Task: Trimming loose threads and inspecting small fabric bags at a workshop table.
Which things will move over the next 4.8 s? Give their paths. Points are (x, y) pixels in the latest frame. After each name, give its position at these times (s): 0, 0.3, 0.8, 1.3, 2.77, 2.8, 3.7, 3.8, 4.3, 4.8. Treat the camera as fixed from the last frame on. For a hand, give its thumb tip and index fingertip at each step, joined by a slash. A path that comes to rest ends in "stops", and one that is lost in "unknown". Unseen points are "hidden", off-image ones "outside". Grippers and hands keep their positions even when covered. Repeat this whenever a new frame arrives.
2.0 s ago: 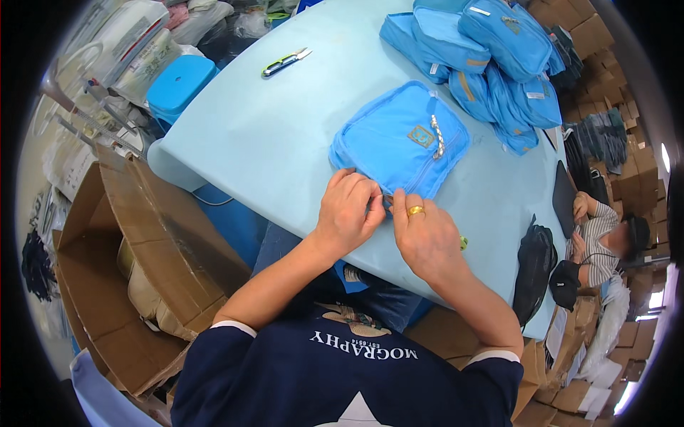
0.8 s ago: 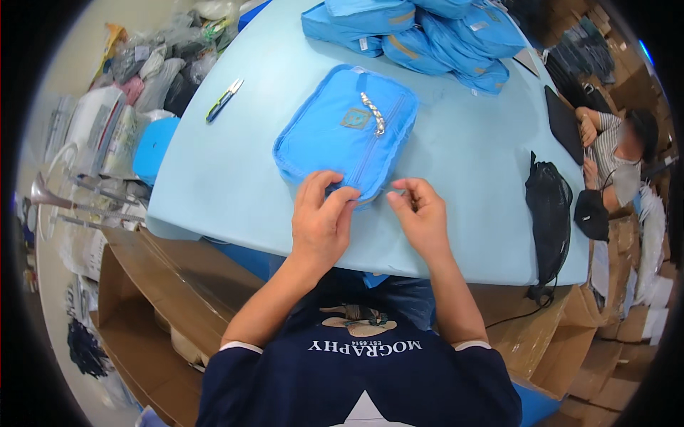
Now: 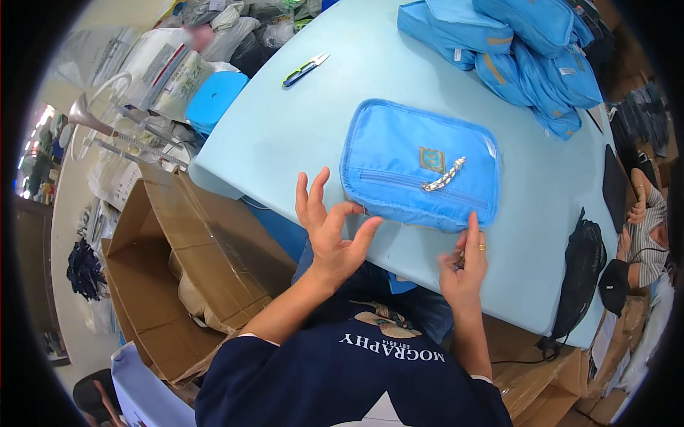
blue zippered pouch with braided pull: (420, 165) (417, 164) (414, 165) (414, 164) (421, 187) (419, 185) (453, 195) (464, 199) (420, 193) (444, 177)
green and blue thread snips: (461, 257) (432, 254) (380, 217) (383, 215) (434, 269) (434, 271) (471, 273) (476, 274) (499, 223) (506, 238)
left hand: (375, 217)/(361, 209) (361, 214)/(356, 211) (365, 219)/(360, 217) (322, 209)/(317, 208) (311, 165)/(314, 160) (310, 163)/(312, 157) (438, 189)/(444, 182) (432, 219)/(438, 209) (369, 282)/(381, 269) (413, 217)/(424, 209)
right hand: (438, 250)/(464, 219) (418, 261)/(427, 225) (388, 227)/(390, 202) (392, 225)/(391, 200) (431, 256)/(426, 244) (428, 266)/(422, 252) (455, 265)/(466, 259) (461, 266)/(470, 260) (485, 220)/(501, 211) (493, 232)/(505, 223)

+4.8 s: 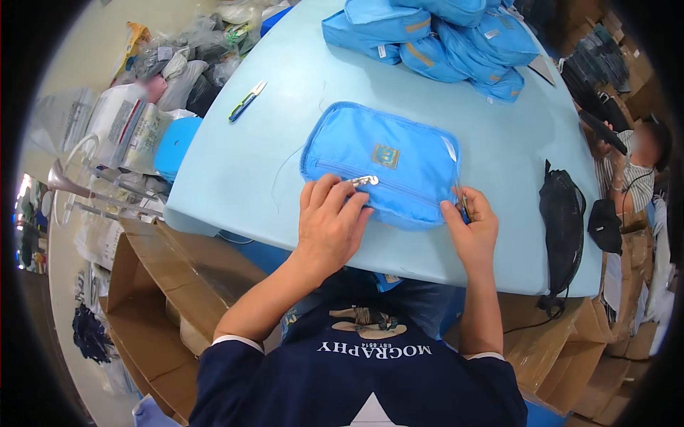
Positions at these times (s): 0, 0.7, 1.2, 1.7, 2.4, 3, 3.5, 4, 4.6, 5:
green and blue thread snips: (463, 206) (397, 217) (406, 216) (423, 226) (423, 198) (415, 204) (419, 206) (425, 233) (410, 229) (408, 223)
left hand: (360, 209)/(367, 197) (368, 200)/(365, 195) (363, 225)/(355, 224) (350, 211)/(334, 205) (353, 235)/(351, 226) (342, 210)/(351, 215) (366, 300)/(369, 300) (377, 222)/(366, 211) (382, 227)/(379, 229) (382, 231)/(379, 233)
right hand: (448, 204)/(458, 192) (404, 233)/(411, 210) (412, 230)/(420, 210) (424, 239)/(431, 211) (415, 210)/(424, 187) (410, 217)/(421, 195) (411, 216)/(423, 194) (423, 245)/(433, 222) (410, 239)/(419, 222) (411, 233)/(420, 217)

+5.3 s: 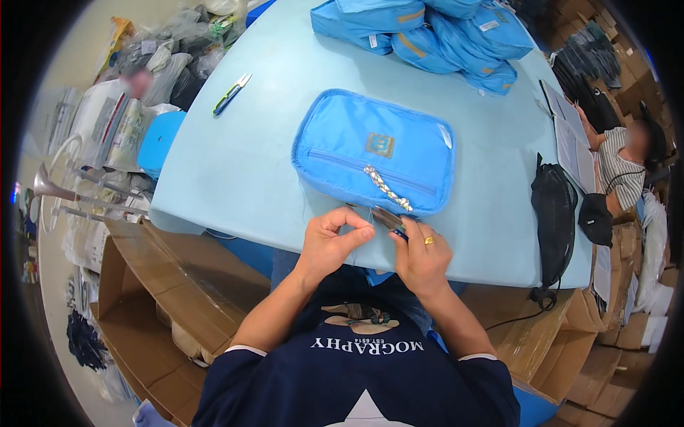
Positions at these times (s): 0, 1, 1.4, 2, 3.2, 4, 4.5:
green and blue thread snips: (393, 225) (396, 218) (400, 222) (397, 224) (407, 245) (460, 177) (461, 182)
left hand: (371, 231)/(369, 232) (384, 254)/(382, 248) (365, 203)/(362, 201) (362, 210)/(362, 210) (328, 198)/(328, 190) (379, 200)/(391, 186) (277, 134)/(277, 127)
right hand: (397, 233)/(407, 217) (401, 225)/(409, 211) (403, 231)/(413, 215) (401, 235)/(412, 220) (397, 241)/(412, 222) (445, 175)/(449, 178) (444, 183)/(449, 178)

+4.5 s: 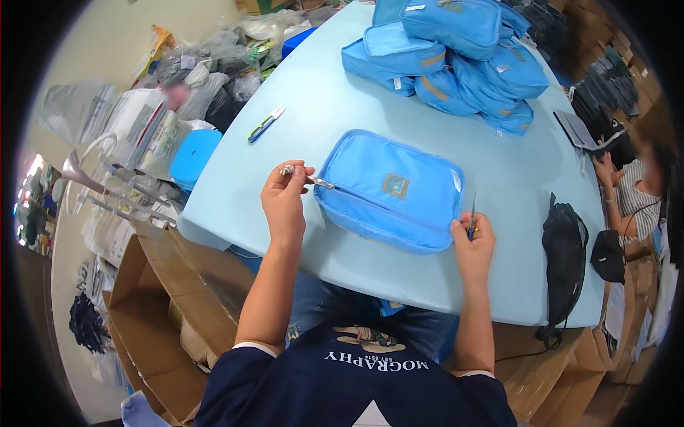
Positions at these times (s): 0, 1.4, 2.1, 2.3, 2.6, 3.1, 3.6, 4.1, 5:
blue zippered pouch with braided pull: (390, 190) (377, 166) (402, 176) (402, 174) (415, 180) (424, 183) (379, 194) (394, 149) (431, 145)
green and blue thread snips: (471, 221) (403, 197) (415, 225) (436, 199) (490, 204) (433, 214) (489, 206) (479, 204) (505, 174)
left hand: (307, 167)/(307, 161) (389, 190)/(388, 181) (418, 210)/(426, 200) (407, 210)/(417, 204) (363, 171)/(344, 183) (366, 185)/(352, 197) (333, 138)/(315, 135) (328, 101)/(337, 98) (394, 113)/(407, 103)
right hand: (456, 221)/(461, 218) (409, 198)/(414, 193) (426, 213)/(425, 205) (449, 203)/(445, 188) (457, 198)/(465, 194) (437, 218)/(444, 218) (480, 199)/(465, 202) (477, 187)/(456, 184) (490, 158)/(481, 156)

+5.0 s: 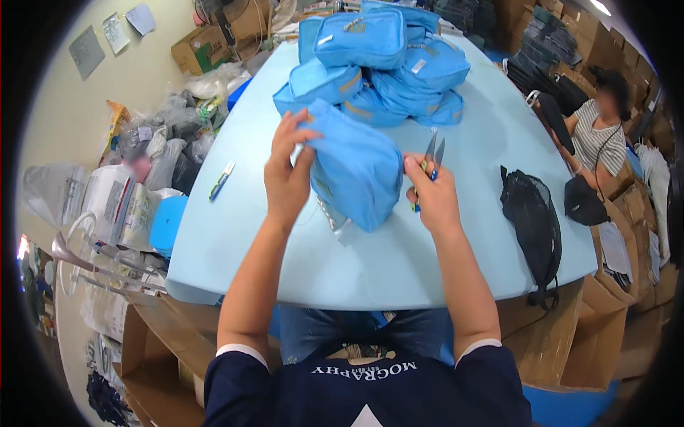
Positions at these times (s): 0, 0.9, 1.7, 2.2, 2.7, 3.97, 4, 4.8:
green and blue thread snips: (427, 169) (415, 156) (412, 198) (433, 183) (417, 196) (421, 213) stops
left hand: (311, 149)/(318, 138) (352, 189)/(351, 187) (387, 185)/(390, 184) (385, 179)/(385, 183) (392, 186)/(394, 188) (398, 187)/(400, 188) (399, 187)/(401, 188) (388, 187)/(392, 188)
right hand: (407, 159)/(401, 160) (388, 146)/(395, 141) (396, 179)/(405, 178) (408, 182)/(407, 184) (402, 183)/(409, 182) (406, 187)/(413, 184) (409, 185)/(414, 185) (402, 192)/(407, 188)

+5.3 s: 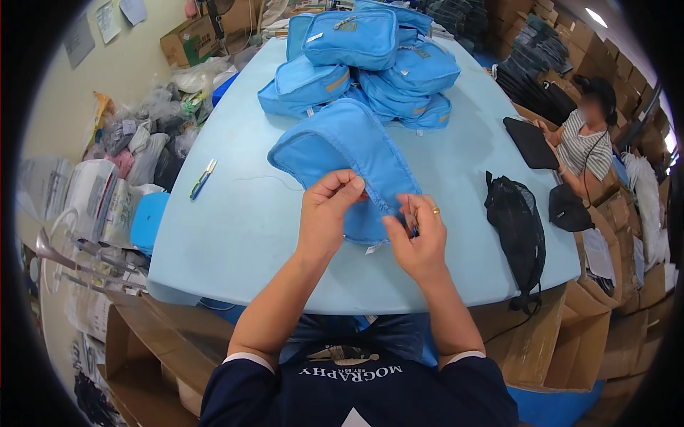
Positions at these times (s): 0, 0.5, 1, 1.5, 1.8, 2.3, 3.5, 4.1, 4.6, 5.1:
blue zippered pouch with braided pull: (347, 163) (347, 163) (348, 162) (347, 167) (342, 168) (333, 168) (351, 183) (350, 182) (346, 182) (341, 186)
green and blue thread snips: (411, 222) (392, 204) (390, 203) (446, 232) (446, 210) (418, 204) (429, 190) (402, 229) (420, 204) (390, 196)
left hand: (359, 180)/(365, 178) (364, 187)/(369, 185) (364, 188)/(370, 185) (350, 178)/(359, 176) (337, 172)/(348, 172) (347, 191)/(352, 195) (382, 212)/(382, 217) (382, 212)/(378, 220) (366, 195)/(368, 203) (381, 215)/(376, 222)
right hand: (391, 215)/(403, 200) (385, 213)/(397, 193) (386, 209)/(396, 194) (457, 235)/(441, 224) (430, 197)/(436, 191) (395, 191)/(401, 182) (409, 194)/(406, 200) (395, 218)/(398, 212) (397, 205)/(406, 201) (380, 194)/(391, 196)

